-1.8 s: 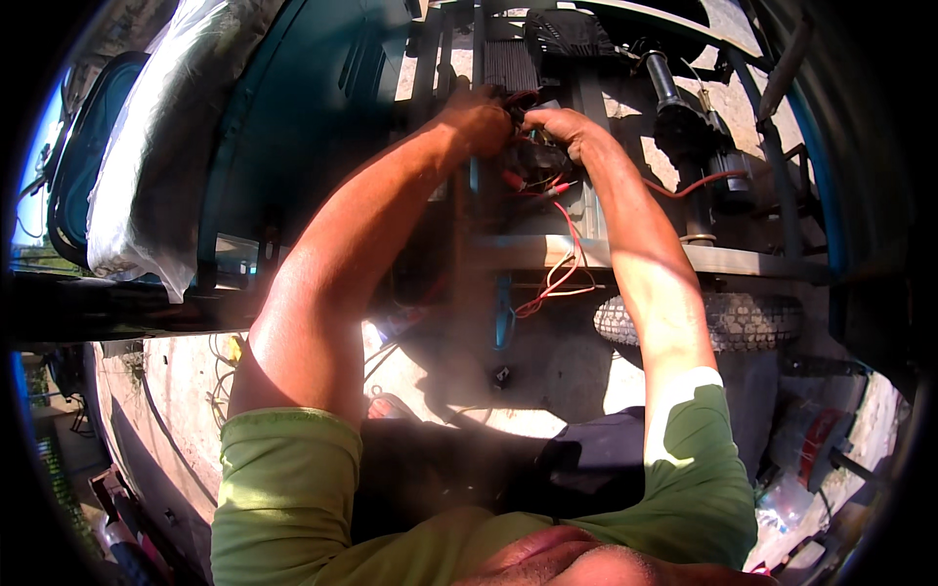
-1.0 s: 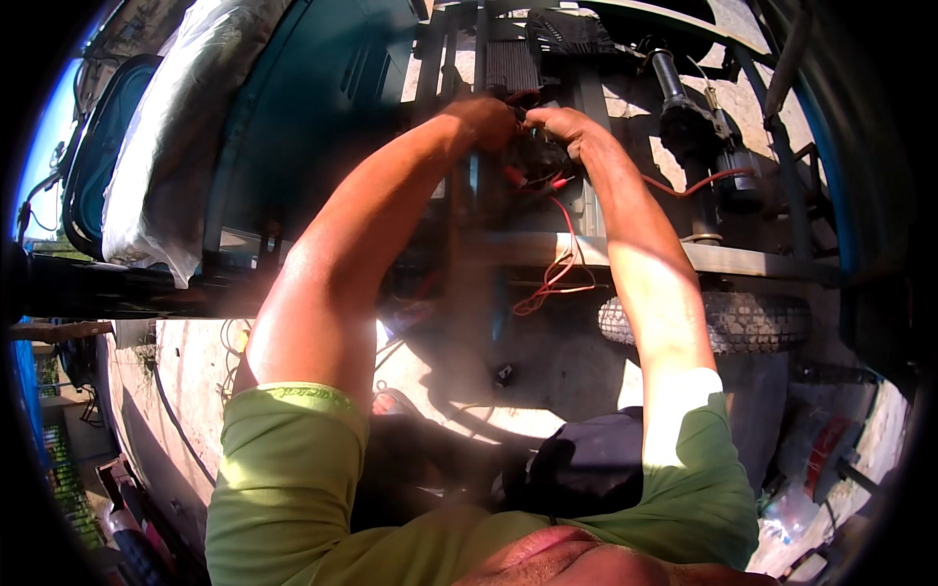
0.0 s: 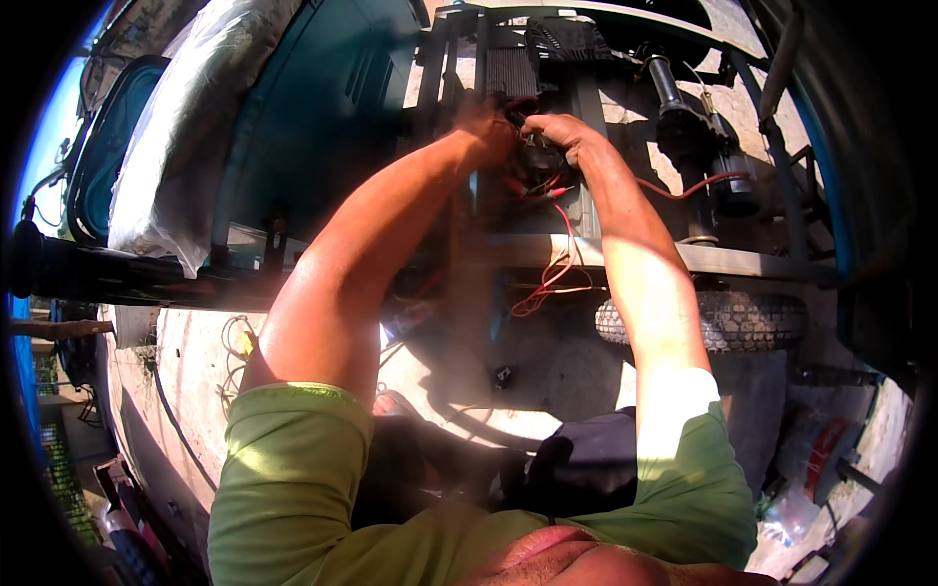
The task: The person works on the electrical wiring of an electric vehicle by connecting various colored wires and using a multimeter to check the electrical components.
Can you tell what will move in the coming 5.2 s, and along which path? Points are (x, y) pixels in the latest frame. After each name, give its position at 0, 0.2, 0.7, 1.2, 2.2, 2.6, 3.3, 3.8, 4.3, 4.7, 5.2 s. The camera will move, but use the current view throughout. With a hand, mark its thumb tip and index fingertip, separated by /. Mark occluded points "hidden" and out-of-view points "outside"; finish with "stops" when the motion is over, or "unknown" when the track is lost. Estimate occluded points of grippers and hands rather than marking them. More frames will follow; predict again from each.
left hand: (499, 147)/(503, 135) (497, 151)/(504, 134) (501, 151)/(505, 130) (504, 151)/(496, 133) (492, 145)/(492, 128) (501, 143)/(503, 128) (514, 140)/(519, 129) (523, 144)/(530, 140) (517, 139)/(517, 129) (506, 137)/(512, 124) (491, 130)/(513, 122)
right hand: (520, 125)/(522, 133) (522, 126)/(521, 135) (522, 127)/(521, 135) (524, 128)/(520, 135) (523, 129)/(531, 129) (516, 171)/(521, 130) (529, 155)/(536, 127) (537, 152)/(542, 125) stops

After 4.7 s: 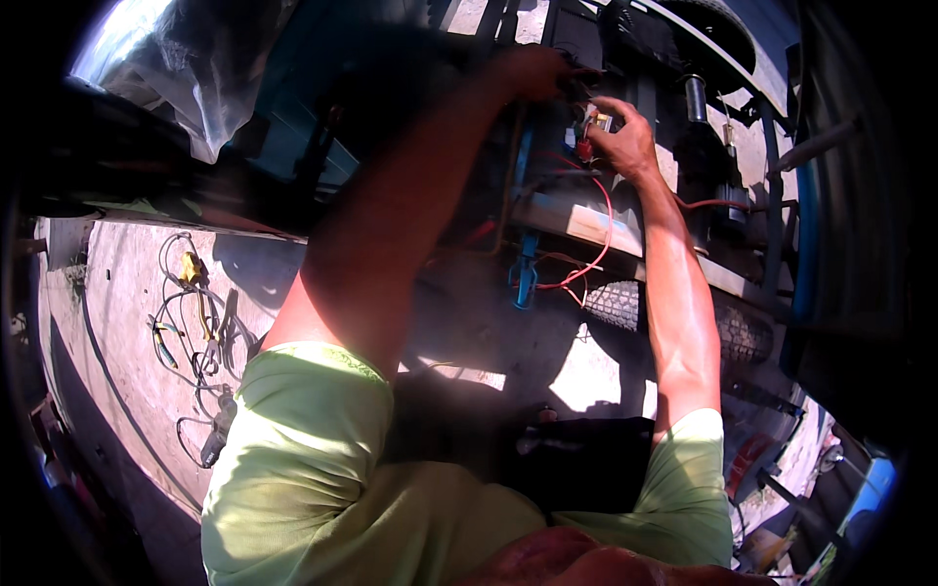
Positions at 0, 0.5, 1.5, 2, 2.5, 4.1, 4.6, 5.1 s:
bundle of colored wires with connectors: (589, 120) (586, 116) (568, 121) (570, 123) (564, 120) (564, 121) (565, 129) (563, 131)
left hand: (556, 99)/(562, 88) (535, 85)/(558, 86) (544, 99)/(549, 92) (546, 104)/(551, 91) (543, 100)/(538, 84) (541, 106)/(525, 83) (559, 113)/(555, 89) (551, 111)/(548, 96)
right hand: (589, 128)/(595, 102) (587, 126)/(593, 101) (593, 95)/(600, 111) (576, 92)/(585, 109) (567, 97)/(570, 103) (570, 102)/(581, 108) stops

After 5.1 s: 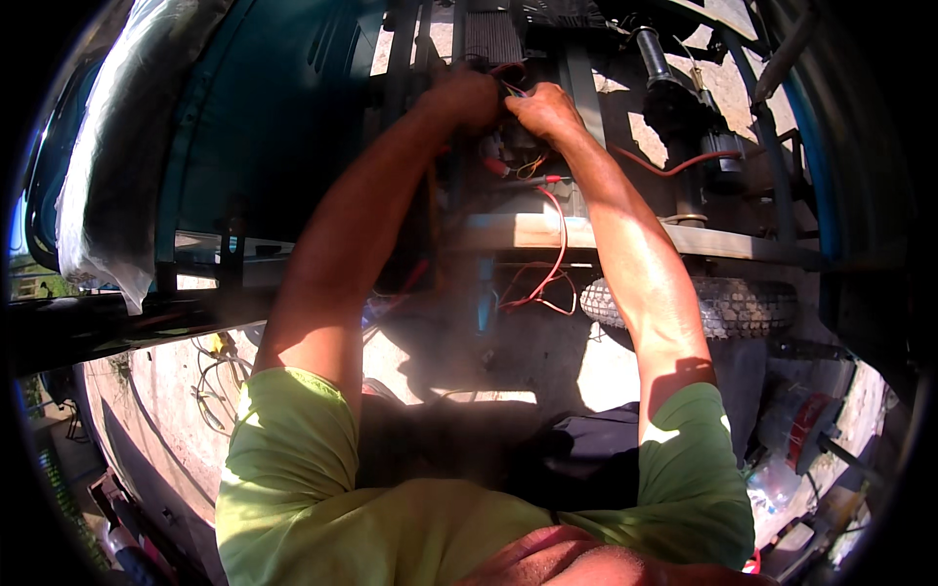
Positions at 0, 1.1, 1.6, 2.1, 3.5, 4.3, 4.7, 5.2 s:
bundle of colored wires with connectors: (511, 135) (519, 130) (521, 128) (516, 130) (546, 173) (533, 138) (527, 132) (525, 130)
small gray square module: hidden hidden hidden hidden (538, 155) (519, 181) (511, 191) (511, 191)
left hand: (492, 119)/(488, 104) (500, 111)/(485, 98) (500, 104)/(486, 89) (483, 58)/(468, 48) (507, 134)/(514, 123) (524, 173)/(530, 164) (463, 106)/(453, 106) (474, 131)/(448, 124)
right hand: (511, 101)/(528, 107) (509, 90)/(523, 100) (509, 92)/(514, 104) (503, 102)/(517, 108) (537, 138)/(544, 121) (540, 135)/(543, 123) (539, 143)/(544, 131) (540, 144)/(543, 122)

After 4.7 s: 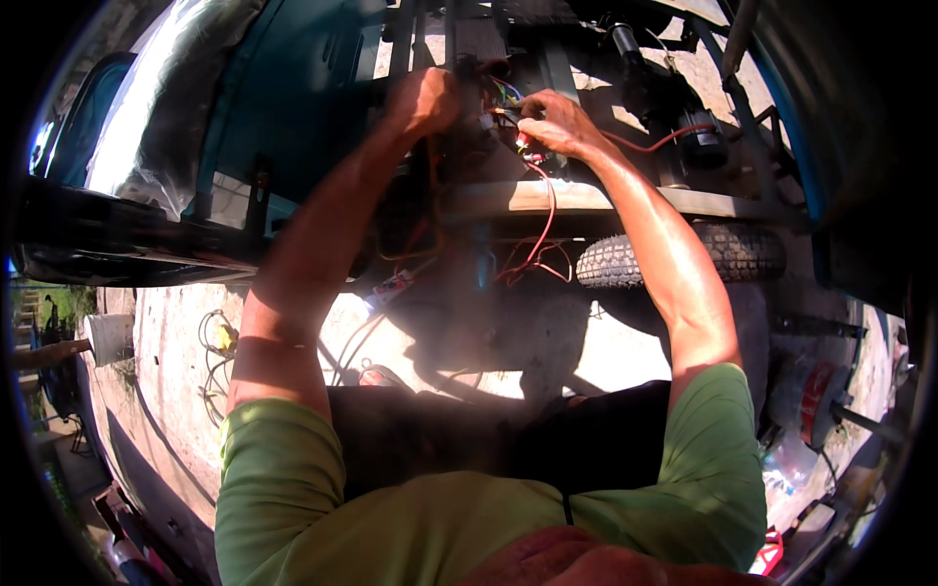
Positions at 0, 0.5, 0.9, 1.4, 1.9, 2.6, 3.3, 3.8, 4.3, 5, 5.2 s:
bundle of colored wires with connectors: (513, 117) (511, 116) (511, 117) (511, 117) (511, 116) (501, 117) (498, 122) stops
black cylindrical component with red end: hidden hidden hidden hidden (457, 54) (459, 79) (461, 94) (466, 99) (466, 102) stops
left hand: (455, 98)/(446, 100) (466, 122)/(443, 118) (442, 76)/(437, 74) (448, 59)/(446, 52) (458, 15)/(463, 17) (474, 38)/(483, 38) (468, 66)/(474, 64) (481, 84)/(479, 82) (467, 87)/(463, 87) (466, 90)/(468, 91) (467, 89)/(470, 90)
right hand: (524, 126)/(528, 116) (526, 127)/(528, 110) (525, 128)/(527, 108) (524, 124)/(529, 117) (522, 128)/(530, 121) (470, 91)/(471, 78) (489, 93)/(492, 84) (486, 92)/(490, 83) (487, 101)/(484, 84) (484, 102)/(486, 94) (485, 103)/(488, 94)

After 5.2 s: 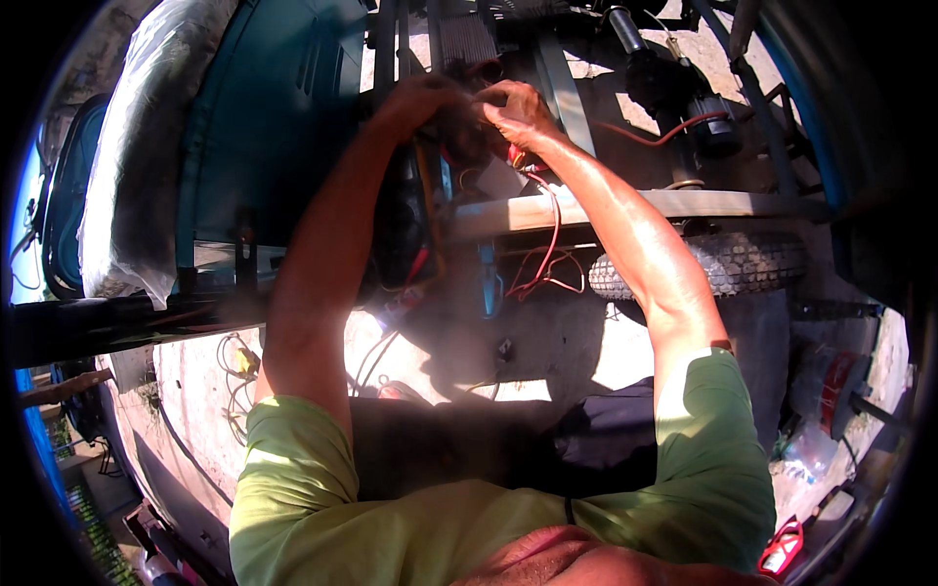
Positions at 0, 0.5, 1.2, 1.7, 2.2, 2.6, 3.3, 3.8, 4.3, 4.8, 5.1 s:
bundle of colored wires with connectors: (495, 133) (492, 137) (491, 135) (494, 136) (494, 136) (493, 136) (495, 136) (494, 135) (499, 139) (496, 143) (509, 148)
black cylindrical component with red end: (460, 114) (456, 119) (458, 114) (458, 109) (457, 106) (454, 106) (457, 107) (458, 108) (465, 110) (474, 112) (485, 98)
left hand: (458, 96)/(462, 96) (462, 98)/(463, 98) (458, 91)/(465, 90) (455, 79)/(460, 93) (452, 71)/(464, 93) (447, 71)/(460, 91) (452, 73)/(462, 89) (457, 74)/(462, 92) (457, 117)/(461, 107) (458, 84)/(444, 77) (455, 101)/(437, 89)
right hand: (480, 108)/(481, 98) (479, 110)/(479, 100) (476, 107)/(473, 94) (474, 110)/(475, 95) (477, 111)/(478, 94) (474, 111)/(476, 97) (476, 109)/(478, 94) (476, 107)/(477, 98) (469, 108)/(476, 99) (479, 132)/(480, 101) (494, 88)/(474, 94)

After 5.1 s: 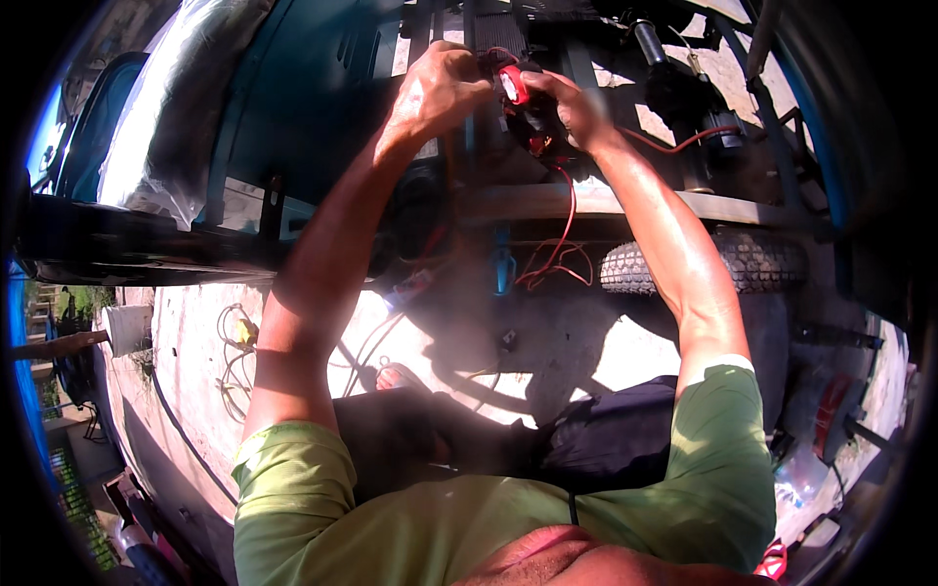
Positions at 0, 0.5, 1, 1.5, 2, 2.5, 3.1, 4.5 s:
black cylindrical component with red end: (516, 88) (540, 90) (536, 94) (533, 83) (529, 90) (536, 86) (569, 71) (562, 116)
thin metal-tipped screwdriver: hidden hidden hidden hidden hidden (495, 75) hidden (519, 86)
left hand: (488, 86)/(472, 75) (523, 106)/(516, 86) (521, 110)/(512, 89) (505, 100)/(496, 85) (511, 100)/(504, 81) (497, 85)/(483, 76) (491, 83)/(478, 77) (521, 91)/(512, 86)
right hand: (526, 79)/(506, 84) (552, 70)/(522, 79) (549, 66)/(517, 78) (529, 99)/(533, 54) (526, 105)/(525, 63) (531, 105)/(537, 58) (565, 57)/(560, 61) (557, 94)/(547, 96)

